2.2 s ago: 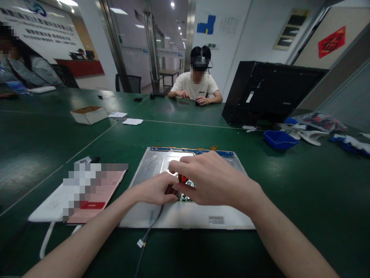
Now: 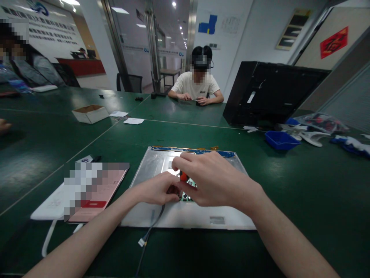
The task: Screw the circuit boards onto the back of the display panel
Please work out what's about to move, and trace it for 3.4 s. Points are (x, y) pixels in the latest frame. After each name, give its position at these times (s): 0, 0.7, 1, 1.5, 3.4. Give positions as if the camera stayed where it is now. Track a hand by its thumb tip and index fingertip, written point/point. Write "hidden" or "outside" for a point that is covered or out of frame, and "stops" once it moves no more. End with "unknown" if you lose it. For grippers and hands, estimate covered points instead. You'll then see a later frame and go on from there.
orange and black screwdriver: (184, 178) (185, 177) (185, 176) (194, 167) (222, 160)
right hand: (182, 182)/(180, 177) (181, 179)/(180, 176) (182, 178)/(180, 174) (189, 171)/(190, 166) (227, 159)/(222, 162)

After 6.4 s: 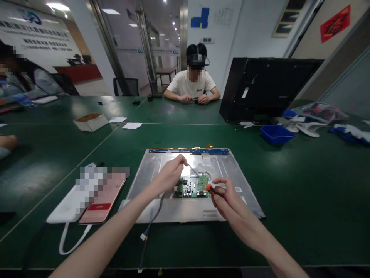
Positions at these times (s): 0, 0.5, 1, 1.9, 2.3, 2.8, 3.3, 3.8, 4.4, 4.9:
orange and black screwdriver: (209, 188) (208, 203) (205, 226) (227, 156) (222, 157) (219, 160) (218, 159) (219, 157) (222, 155) (225, 153)
left hand: (181, 166)/(188, 167) (189, 160)/(194, 163) (197, 163)/(196, 165) (206, 170)/(206, 170) (207, 173)/(208, 174) (206, 176)/(207, 176) stops

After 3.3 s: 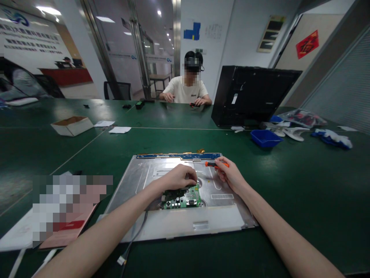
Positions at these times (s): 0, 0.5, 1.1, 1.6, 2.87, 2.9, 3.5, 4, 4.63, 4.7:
orange and black screwdriver: (209, 164) (209, 162) (212, 160) (216, 158) (208, 164) (208, 164) (204, 164) stops
right hand: (216, 161)/(217, 163) (217, 161)/(220, 160) (221, 158)/(221, 156) (223, 150)/(222, 147) (205, 163)/(210, 147) (205, 163)/(210, 148) (201, 168)/(207, 145) stops

